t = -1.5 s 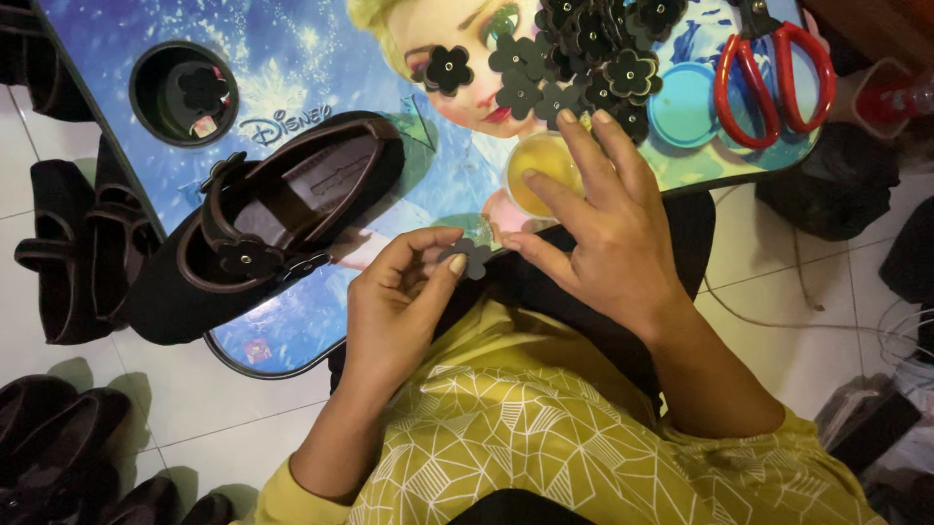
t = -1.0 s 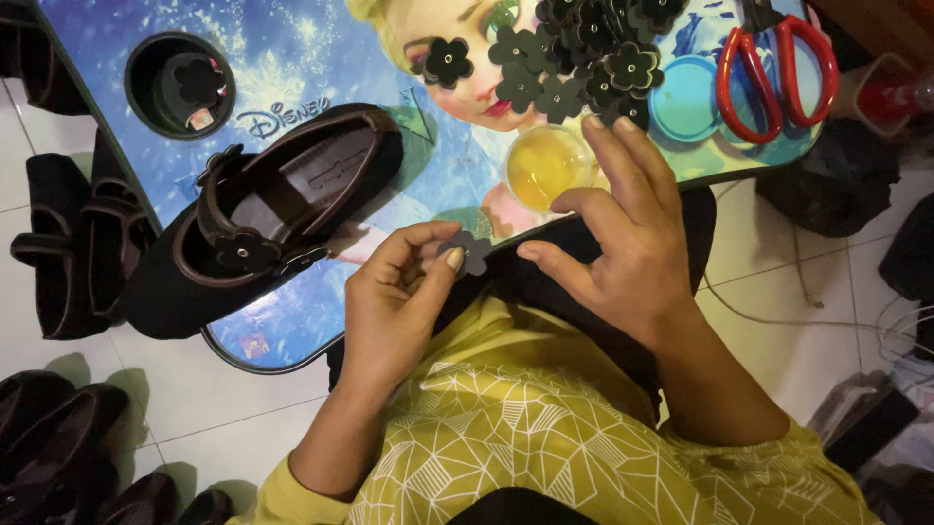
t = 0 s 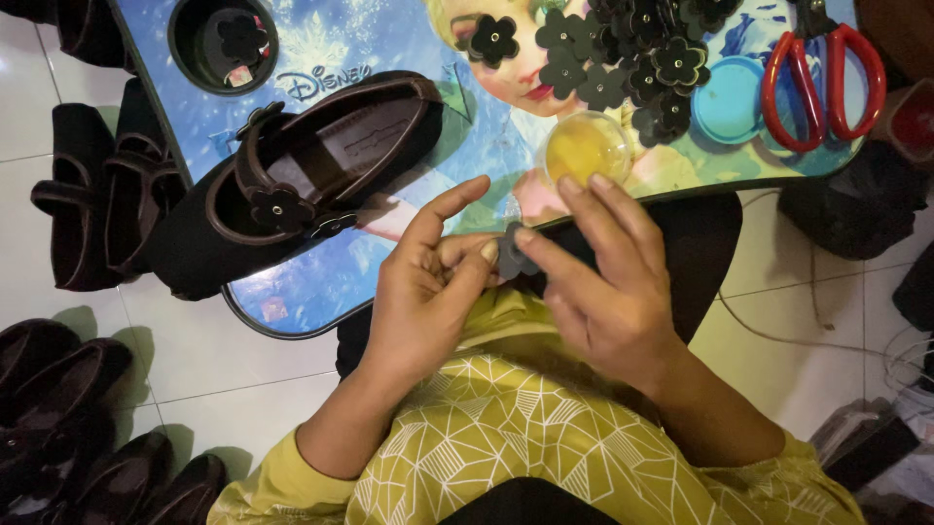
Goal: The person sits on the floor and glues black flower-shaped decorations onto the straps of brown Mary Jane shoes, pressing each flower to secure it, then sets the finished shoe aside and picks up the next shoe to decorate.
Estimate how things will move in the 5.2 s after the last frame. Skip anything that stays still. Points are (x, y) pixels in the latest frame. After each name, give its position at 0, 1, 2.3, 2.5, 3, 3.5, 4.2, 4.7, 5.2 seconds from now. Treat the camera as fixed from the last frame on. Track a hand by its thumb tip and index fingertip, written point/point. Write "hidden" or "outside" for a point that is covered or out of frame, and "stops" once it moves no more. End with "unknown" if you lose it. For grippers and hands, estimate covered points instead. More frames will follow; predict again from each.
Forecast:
dark Mary Jane shoe with brown trim: (299, 181) (299, 181) (307, 176) (306, 197) (306, 213) (308, 214) (311, 212) (320, 206) (315, 201)
black flower decoration: (515, 252) (461, 262) (252, 243) (266, 254) (272, 270) (276, 271) (259, 276) (258, 264) (241, 251)
left hand: (488, 249)/(480, 185) (433, 253)/(422, 184) (162, 211)/(76, 130) (183, 263)/(116, 183) (179, 273)/(124, 196) (197, 276)/(131, 202) (243, 282)/(141, 196) (240, 257)/(187, 195) (248, 261)/(183, 183)
right hand: (563, 273)/(528, 238) (533, 285)/(496, 255) (271, 235)/(239, 108) (283, 245)/(258, 130) (290, 269)/(280, 165) (300, 273)/(288, 176) (289, 273)/(284, 173) (364, 234)/(423, 150) (334, 236)/(368, 180)

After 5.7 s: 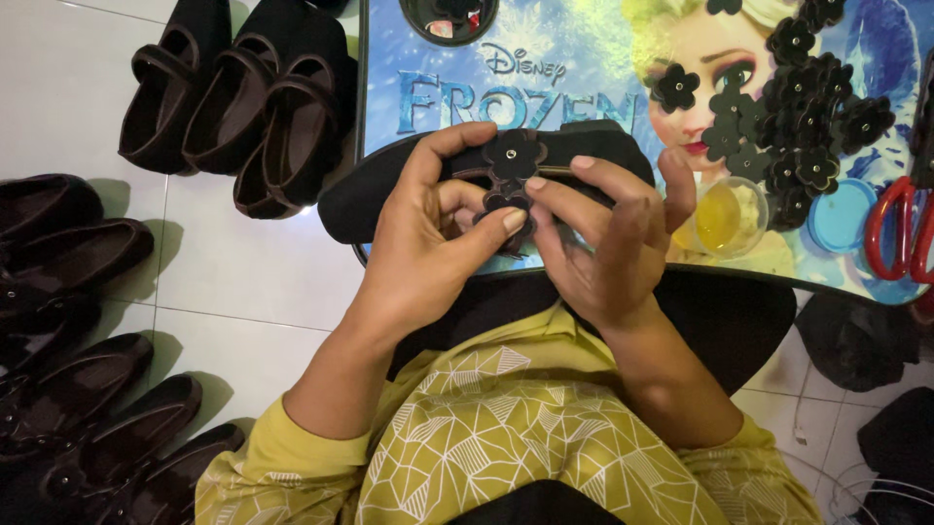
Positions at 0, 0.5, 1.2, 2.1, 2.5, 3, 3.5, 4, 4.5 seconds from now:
dark Mary Jane shoe with brown trim: (493, 181) (487, 167) (486, 157) (479, 148) (489, 150) (477, 154) (527, 134) (529, 142) (494, 156)
black flower decoration: (506, 207) (491, 153) (487, 184) (482, 172) (489, 168) (482, 157) (512, 112) (515, 111) hidden
left hand: (517, 221)/(489, 133) (494, 156)/(476, 86) (484, 201)/(464, 41) (483, 192)/(456, 21) (493, 184)/(465, 23) (556, 66)/outside (527, 176)/(496, 39) (487, 184)/(414, 85) (490, 196)/(394, 96)
right hand: (540, 198)/(598, 178) (710, 243)/(724, 249) (543, 170)/(554, 108) (485, 235)/(626, 76) (483, 196)/(583, 78) (621, 245)/(871, 198) (571, 197)/(762, 104) (564, 153)/(673, 71) (513, 152)/(497, 74)

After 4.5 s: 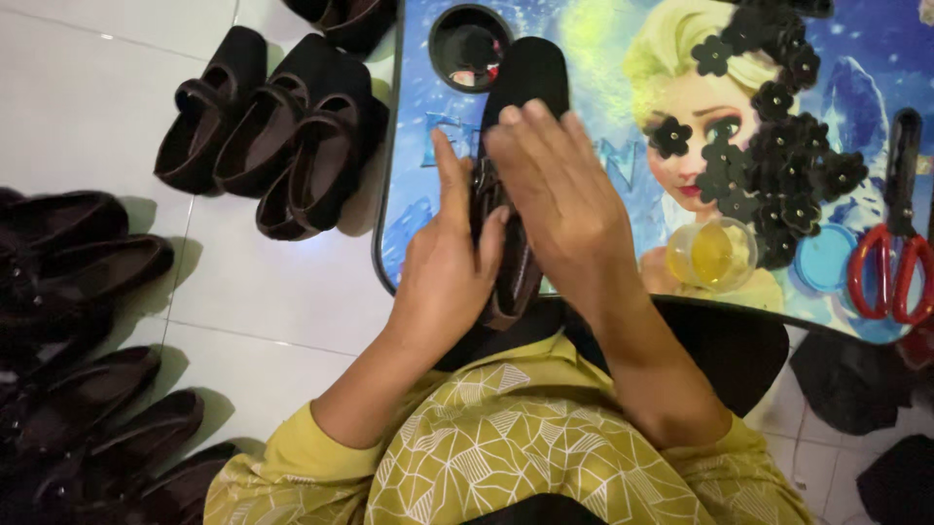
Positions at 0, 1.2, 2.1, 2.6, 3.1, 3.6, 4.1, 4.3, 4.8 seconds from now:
dark Mary Jane shoe with brown trim: (508, 182) (409, 238) (66, 348) hidden hidden hidden hidden hidden hidden
black flower decoration: hidden (414, 272) (60, 348) hidden hidden hidden hidden hidden hidden
black flower decoration: (671, 137) (671, 137) (671, 137) (671, 137) (671, 137) (696, 129) (676, 131) (675, 130) (671, 199)
left hand: (501, 217)/(426, 131) (295, 170)/(266, 123) outside unknown
right hand: (523, 180)/(515, 118) (526, 276)/(610, 196) (525, 250)/(600, 199) (558, 281)/(686, 218) (756, 260)/(889, 235) (722, 260)/(763, 228) (728, 269)/(770, 242) (727, 281)/(767, 263) (713, 294)/(757, 273)

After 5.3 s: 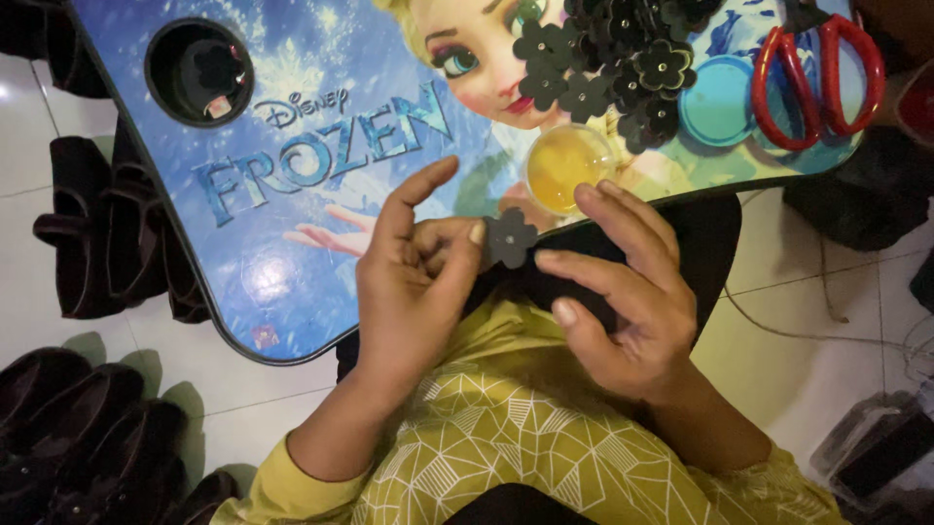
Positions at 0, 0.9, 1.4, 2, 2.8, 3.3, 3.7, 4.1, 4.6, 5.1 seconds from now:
dark Mary Jane shoe with brown trim: (181, 270) (181, 270) (181, 270) (181, 270) outside (264, 218) (276, 227) (278, 220) (264, 219) (262, 221)
black flower decoration: (508, 238) (480, 273) (450, 292) (395, 306) (442, 311) (417, 326) (333, 323) (284, 311) (268, 295) (254, 291)
left hand: (476, 236)/(447, 169) (437, 279)/(398, 203) (386, 298)/(352, 220) (23, 327)/outside outside (192, 338)/(152, 317) (239, 313)/(213, 299) (143, 306)/(194, 303) (88, 297)/(190, 303) (208, 315)/(194, 300)
right hand: (563, 296)/(550, 256) (520, 309)/(483, 288) (491, 330)/(457, 320) (386, 318)/(381, 261) (455, 326)/(481, 268) (434, 342)/(443, 269) (335, 334)/(327, 229) (287, 318)/(240, 211) (271, 307)/(235, 190) (266, 295)/(227, 188)

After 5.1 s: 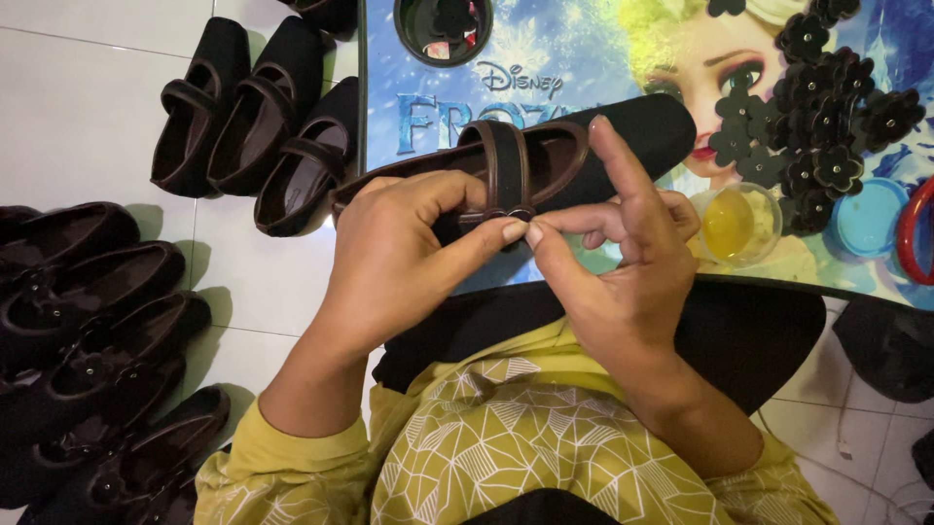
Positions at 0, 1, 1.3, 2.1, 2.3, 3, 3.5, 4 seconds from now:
dark Mary Jane shoe with brown trim: (518, 166) (515, 212) (518, 213) (477, 88) (484, 118) (503, 147) stops
black flower decoration: (512, 223) (527, 273) hidden hidden hidden (487, 95) stops
black flower decoration: hidden hidden hidden (923, 152) outside (719, 308) (663, 265) (657, 270)
left hand: (518, 227)/(492, 210) (549, 279)/(543, 264) (555, 277)/(554, 266) (574, 85)/(545, 69) (581, 121)/(543, 52) (686, 303)/(688, 285) (659, 265)/(654, 235) (659, 277)/(651, 233)
right hand: (535, 230)/(604, 129) (733, 353)/(903, 316) (867, 325)/outside (876, 153)/outside (920, 149)/outside (748, 316)/(876, 274) (732, 271)/(781, 238) (741, 299)/(789, 278)

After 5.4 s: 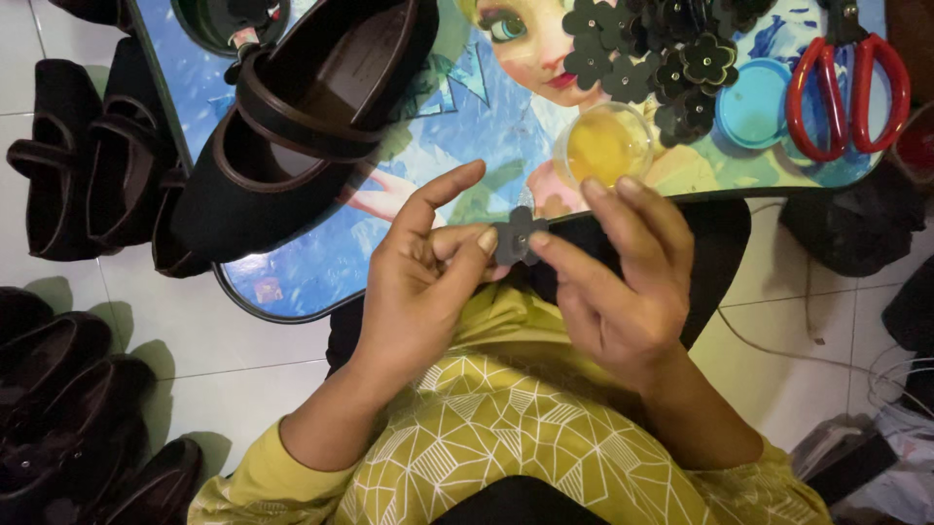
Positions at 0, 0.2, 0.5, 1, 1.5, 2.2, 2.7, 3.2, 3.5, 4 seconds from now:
dark Mary Jane shoe with brown trim: (304, 124) (304, 124) (304, 124) (304, 124) (297, 104) (301, 199) (304, 198) (304, 197) (314, 210) (307, 178)
black flower decoration: (244, 61) (244, 61) (244, 61) (244, 61) (222, 62) hidden hidden hidden (249, 156) (244, 119)
black flower decoration: (518, 238) (516, 240) (512, 250) (440, 274) (366, 215) (295, 241) (299, 238) (297, 233) (308, 259) (310, 239)
left hand: (490, 239)/(479, 172) (488, 239)/(477, 173) (478, 246)/(469, 178) (415, 261)/(419, 195) (315, 187)/(271, 171) (285, 300)/(252, 241) (287, 270)/(257, 244) (282, 257)/(258, 248) (300, 275)/(269, 267) (314, 248)/(271, 237)
right hand: (571, 269)/(540, 236) (564, 265)/(537, 231) (566, 266)/(551, 244) (467, 270)/(472, 267) (405, 214)/(401, 108) (321, 233)/(304, 80) (331, 231)/(320, 83) (325, 227)/(302, 81) (337, 255)/(303, 104) (341, 269)/(293, 125)

